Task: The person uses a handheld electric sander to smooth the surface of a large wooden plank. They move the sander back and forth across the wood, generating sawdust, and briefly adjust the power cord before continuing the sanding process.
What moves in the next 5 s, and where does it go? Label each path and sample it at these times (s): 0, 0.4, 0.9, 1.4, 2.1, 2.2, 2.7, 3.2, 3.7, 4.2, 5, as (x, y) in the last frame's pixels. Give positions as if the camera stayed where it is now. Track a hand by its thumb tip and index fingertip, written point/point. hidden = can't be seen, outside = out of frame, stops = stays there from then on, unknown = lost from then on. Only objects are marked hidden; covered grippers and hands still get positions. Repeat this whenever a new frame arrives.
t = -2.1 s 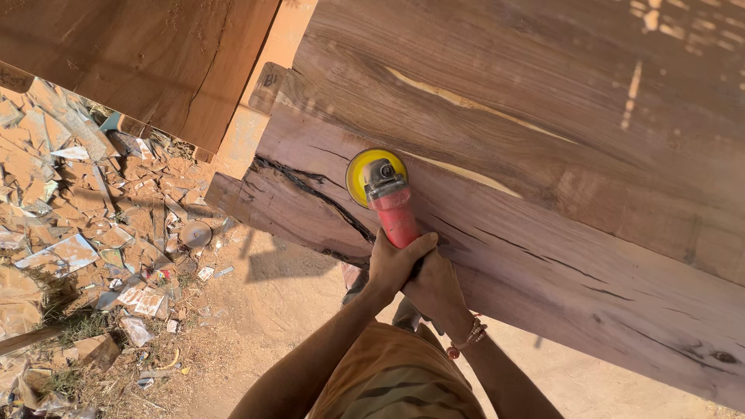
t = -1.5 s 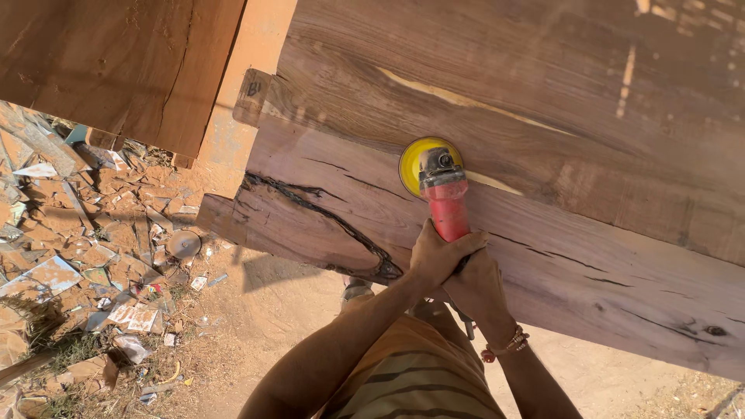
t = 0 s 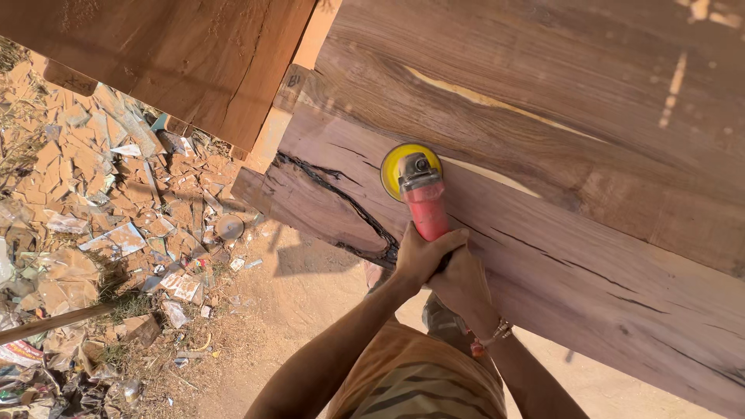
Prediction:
red electric sander with yellow disc: (425, 206) (444, 234) (613, 319) (373, 183) (485, 204) (504, 218) (604, 273) (668, 319) (449, 187) (423, 143) (554, 189)
red twisted power cord: (523, 373) (522, 380) (522, 389) hidden hidden hidden (547, 373) (549, 383) (514, 342) (473, 293) (458, 267)
left hand: (464, 235)/(445, 239) (485, 269)/(452, 253) (629, 378)/(580, 334) (410, 196)/(398, 202) (519, 240)/(484, 233) (539, 257)/(499, 246) (640, 323)/(586, 297) (690, 376)/(639, 339) (492, 209)/(459, 211) (462, 161)/(438, 171) (581, 227)/(530, 211)
right hand: (422, 269)/(441, 249) (440, 296)/(463, 277) (559, 358)/(576, 356) (387, 238)/(402, 226) (474, 263)/(487, 249) (487, 273)/(504, 259) (567, 321)/(581, 318) (608, 353)/(612, 355) (458, 243)/(468, 229) (425, 202)/(436, 187) (520, 238)/(530, 227)

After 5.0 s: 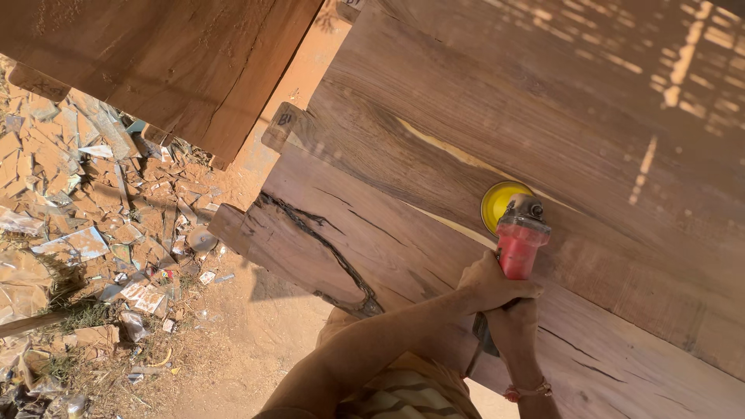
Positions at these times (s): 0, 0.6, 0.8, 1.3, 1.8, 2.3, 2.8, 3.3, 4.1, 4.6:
red electric sander with yellow disc: (518, 248) (373, 129) (395, 124) (385, 111) (401, 124) (500, 207) (541, 245) (583, 273) (453, 211) (555, 283)
red twisted power cord: (415, 316) (408, 295) (411, 296) (395, 291) (412, 303) (463, 366) (485, 387) (486, 391) (453, 365) (449, 380)
left hand: (537, 293)/(494, 264) (405, 150)/(393, 162) (427, 148)/(410, 154) (415, 140)/(399, 154) (430, 153)/(408, 151) (527, 245)/(486, 231) (567, 286)/(533, 267) (597, 321)/(554, 285) (489, 245)/(467, 241) (566, 328)/(525, 295)
right hand: (480, 291)/(491, 281) (375, 187)/(389, 177) (387, 180)/(398, 169) (370, 168)/(384, 162) (388, 183)/(404, 175) (473, 255)/(490, 243) (511, 290)/(526, 286) (536, 302)/(544, 302) (437, 265)/(450, 253) (504, 311)/(513, 310)

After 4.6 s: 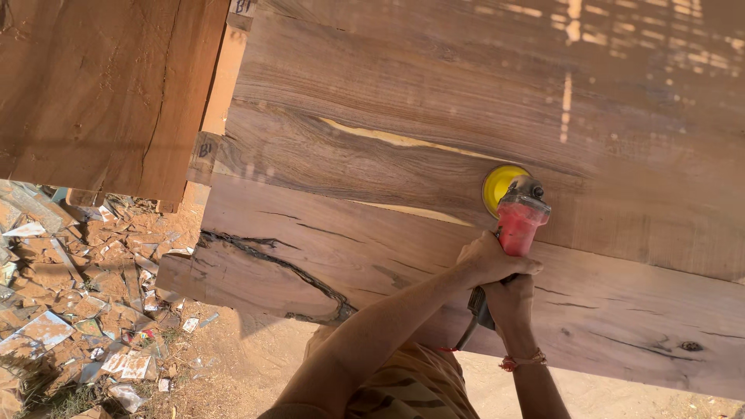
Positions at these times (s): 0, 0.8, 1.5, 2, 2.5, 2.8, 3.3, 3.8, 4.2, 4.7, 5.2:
red electric sander with yellow disc: (518, 227) (436, 234) (579, 299) (600, 304) (425, 192) (456, 174) (559, 229) (660, 253) (708, 276) (695, 259) (523, 181)
red twisted power cord: (445, 350) (453, 355) (545, 410) (543, 398) (504, 337) (510, 330) (562, 374) (630, 393) (662, 411) (654, 401) (579, 353)
left hand: (537, 268)/(496, 246) (474, 264)/(439, 253) (629, 343)/(578, 318) (639, 353)/(587, 325) (472, 205)/(456, 210) (497, 189)/(476, 195) (608, 255)/(562, 247) (714, 288)/(649, 271) outside/(690, 293) (725, 300)/(671, 276) (563, 207)/(536, 208)
right hand: (479, 269)/(488, 265) (433, 286)/(443, 272) (562, 348)/(572, 347) (566, 347)/(574, 344) (444, 245)/(453, 227) (464, 224)/(471, 212) (551, 277)/(560, 272) (642, 300)/(649, 299) (681, 319)/(689, 319) (657, 293)/(662, 291) (517, 237)/(526, 225)

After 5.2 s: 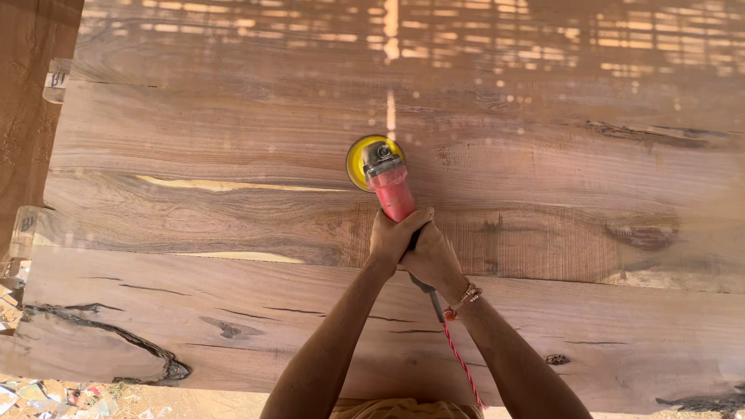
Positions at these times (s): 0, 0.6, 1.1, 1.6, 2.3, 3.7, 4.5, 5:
red electric sander with yellow disc: (391, 191) (512, 184) (602, 190) (646, 212) (392, 202) (477, 183) (116, 156) (285, 115)
red twisted power cord: (463, 364) (509, 372) (554, 378) (562, 379) (482, 372) (513, 352) (252, 292) (350, 297)
left hand: (428, 212)/(413, 216) (551, 213)/(523, 212) (651, 225)/(609, 227) (675, 256)/(623, 238) (433, 218)/(423, 221) (515, 213)/(488, 215) (145, 148)/(157, 160) (314, 131)/(307, 143)
right hand: (396, 250)/(409, 234) (499, 240)/(511, 235) (579, 247)/(594, 247) (601, 251)/(607, 252) (410, 257)/(421, 242) (470, 242)/(481, 227) (162, 198)/(176, 182) (297, 175)/(307, 163)

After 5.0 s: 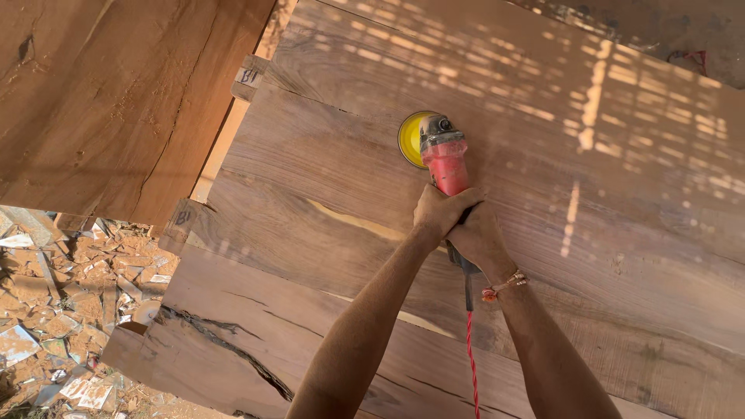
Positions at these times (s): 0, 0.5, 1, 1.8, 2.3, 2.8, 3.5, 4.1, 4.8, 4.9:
red electric sander with yellow disc: (447, 166) (550, 204) (663, 245) (672, 329) (640, 321) (625, 313) (680, 323) (661, 307) (616, 376) (612, 388)
red twisted power cord: (473, 363) (536, 400) outside outside outside outside outside outside outside outside
left hand: (482, 193)/(456, 196) (589, 239)/(553, 234) (709, 292)/(659, 280) (702, 381)/(686, 371) (665, 352)/(640, 345) (639, 343)/(621, 342) (694, 349)/(668, 342) (668, 317)/(629, 315) (620, 386)/(600, 375) (616, 398)/(598, 387)
right hand: (439, 224)/(449, 214) (529, 260)/(541, 252) (623, 297)/(636, 295) outside/(675, 381) outside/(665, 411) outside/(644, 405) outside outside outside outside

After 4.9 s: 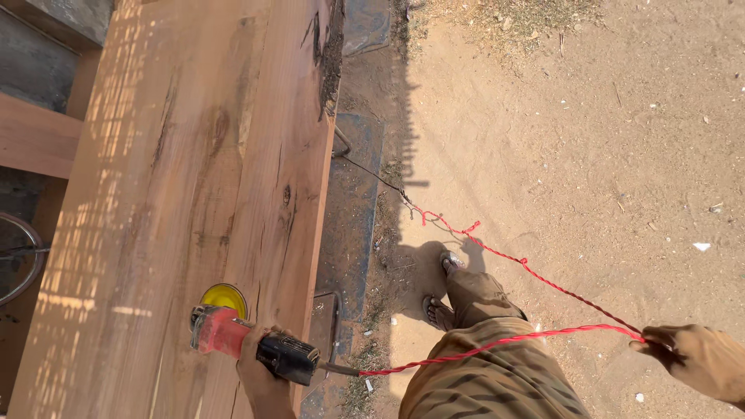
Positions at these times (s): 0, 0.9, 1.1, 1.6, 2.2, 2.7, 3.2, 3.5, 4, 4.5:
red electric sander with yellow disc: (239, 338) (344, 304) (333, 322) (303, 343) (299, 319) (251, 278) (254, 277) (255, 281) (245, 281) (245, 281)
red twisted power cord: (570, 331) (630, 332) (645, 332) (553, 237) (417, 221) (365, 239) (356, 291) (351, 323) stops
left hand: (254, 326)/(264, 326) (363, 303)/(369, 300) (358, 317)/(358, 314) (335, 342)/(341, 336) (325, 302)/(325, 300) (278, 277)/(269, 287) (281, 299)/(299, 296) (282, 307)/(288, 301) (272, 311)/(277, 302) (278, 322)/(297, 303)

